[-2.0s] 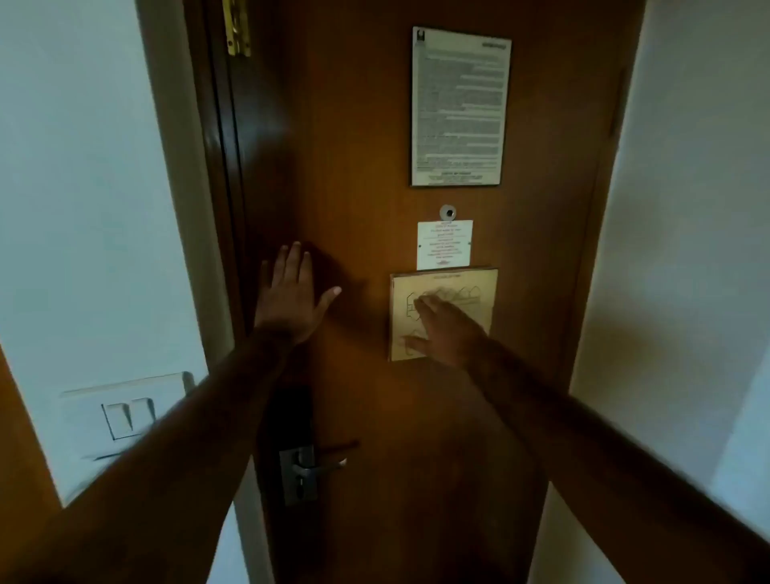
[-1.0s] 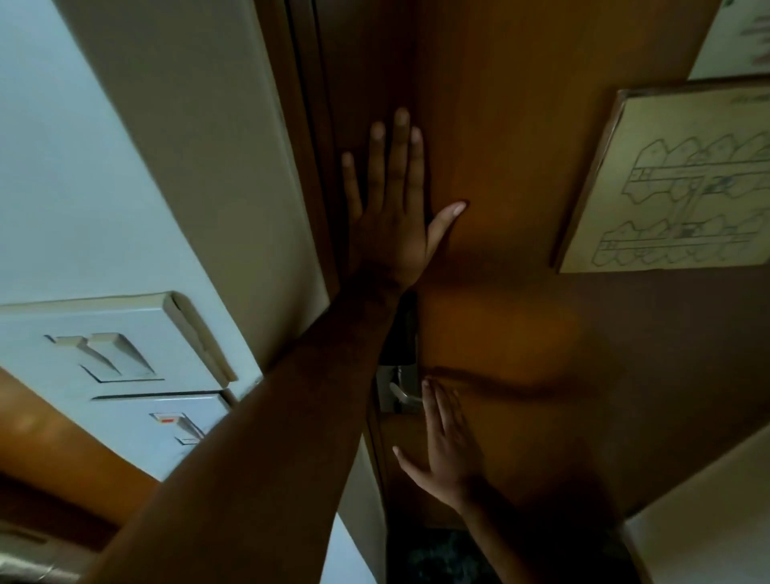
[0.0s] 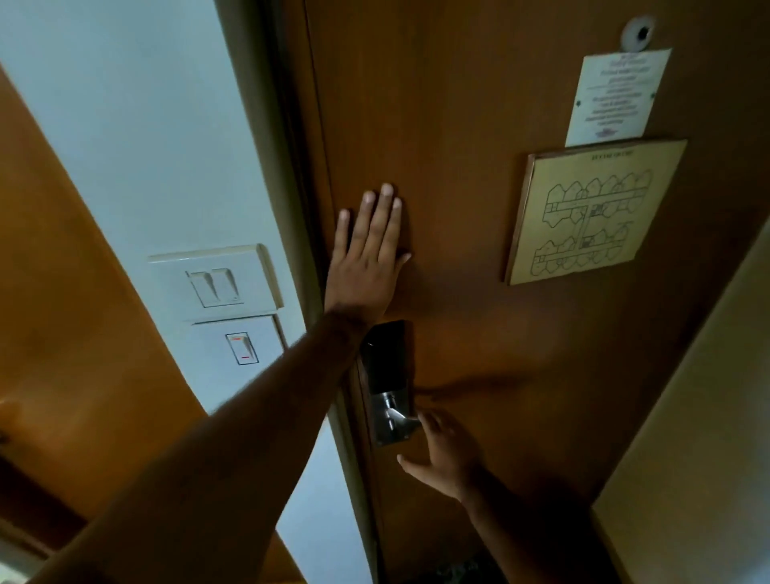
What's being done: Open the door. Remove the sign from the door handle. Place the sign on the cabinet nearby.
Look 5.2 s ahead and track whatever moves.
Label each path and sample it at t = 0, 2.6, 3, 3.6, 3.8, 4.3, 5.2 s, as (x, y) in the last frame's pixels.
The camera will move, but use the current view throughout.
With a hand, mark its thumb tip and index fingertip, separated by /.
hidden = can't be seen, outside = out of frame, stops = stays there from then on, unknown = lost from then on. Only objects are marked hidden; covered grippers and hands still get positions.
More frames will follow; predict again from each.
brown wooden door: (499, 259) outside outside outside stops

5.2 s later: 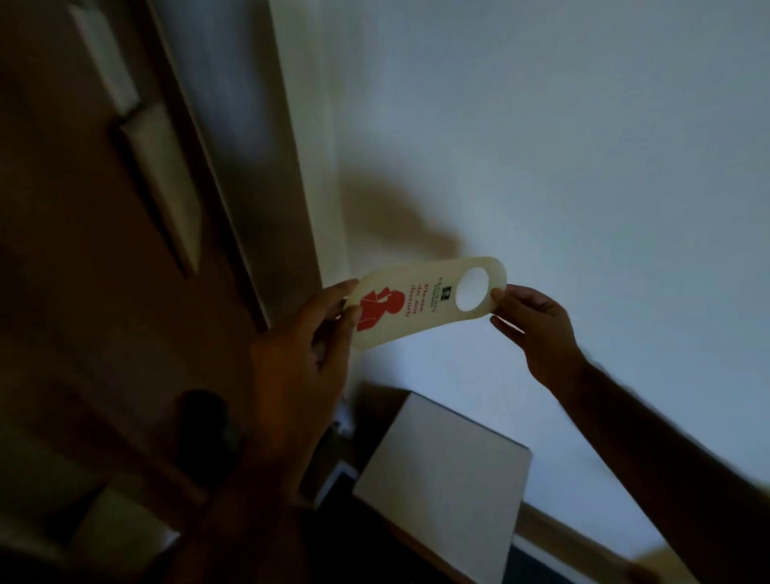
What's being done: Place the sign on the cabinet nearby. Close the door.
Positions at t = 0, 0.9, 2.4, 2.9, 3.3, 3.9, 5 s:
brown wooden door: (144, 241) (144, 241) (144, 241) (144, 241) (144, 241) (93, 276) outside
white do-not-disturb hanger sign: (423, 300) (440, 475) hidden hidden hidden hidden hidden
left hand: (359, 316)/(355, 283) (393, 490)/(389, 484) (424, 100)/(366, 34) (416, 48)/outside (276, 179)/(173, 63) (116, 283)/(27, 168) outside
right hand: (497, 296)/(498, 292) (477, 488)/(480, 492) (537, 70)/outside (500, 49)/outside (304, 231)/(325, 152) (158, 384)/(177, 309) outside

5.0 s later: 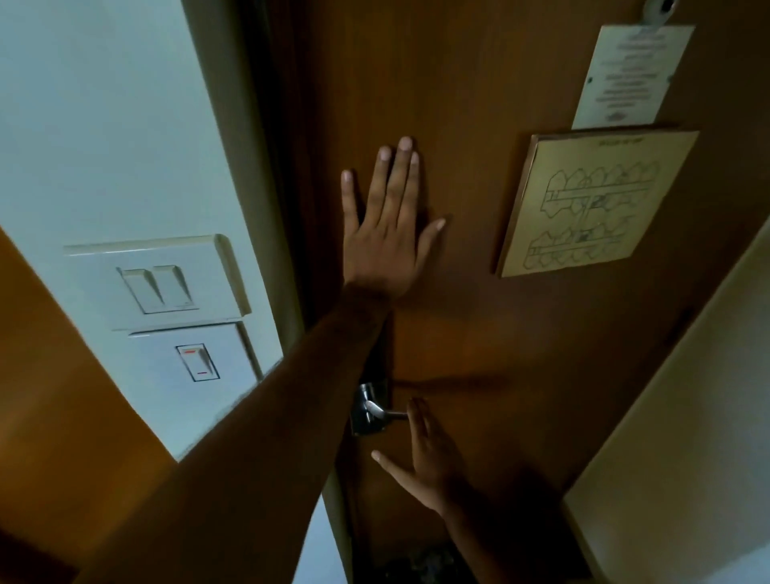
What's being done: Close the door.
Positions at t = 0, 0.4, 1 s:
brown wooden door: (499, 253) (474, 234) (475, 228)
left hand: (440, 215)/(406, 156) (423, 192)/(391, 145) (419, 192)/(390, 146)
right hand: (376, 451)/(415, 398) (364, 408)/(398, 368) (372, 394)/(402, 343)

